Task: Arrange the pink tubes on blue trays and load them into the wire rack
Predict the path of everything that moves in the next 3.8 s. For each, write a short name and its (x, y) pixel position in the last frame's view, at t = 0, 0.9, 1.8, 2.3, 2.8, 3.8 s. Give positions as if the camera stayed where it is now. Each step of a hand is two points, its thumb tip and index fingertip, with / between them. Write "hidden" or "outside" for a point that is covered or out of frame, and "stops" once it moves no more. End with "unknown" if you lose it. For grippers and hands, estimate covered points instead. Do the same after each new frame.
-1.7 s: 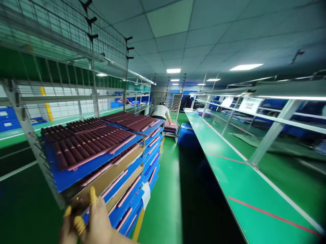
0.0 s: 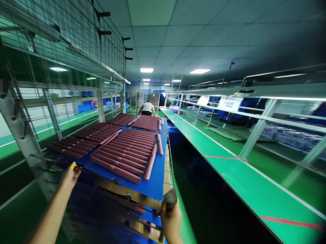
wire rack cart loaded with blue trays of pink tubes: (115, 166) (112, 166) (114, 161) (112, 156) (113, 149) (108, 153)
left hand: (76, 164)/(75, 166) (78, 165)/(78, 165) (85, 162)/(86, 163) (85, 160)/(85, 157) (85, 150)/(86, 151) (83, 149)/(83, 151)
right hand: (166, 201)/(166, 204) (167, 189)/(167, 193) (170, 176)/(171, 178) (162, 168)/(163, 172) (154, 159)/(154, 162) (151, 157)/(155, 159)

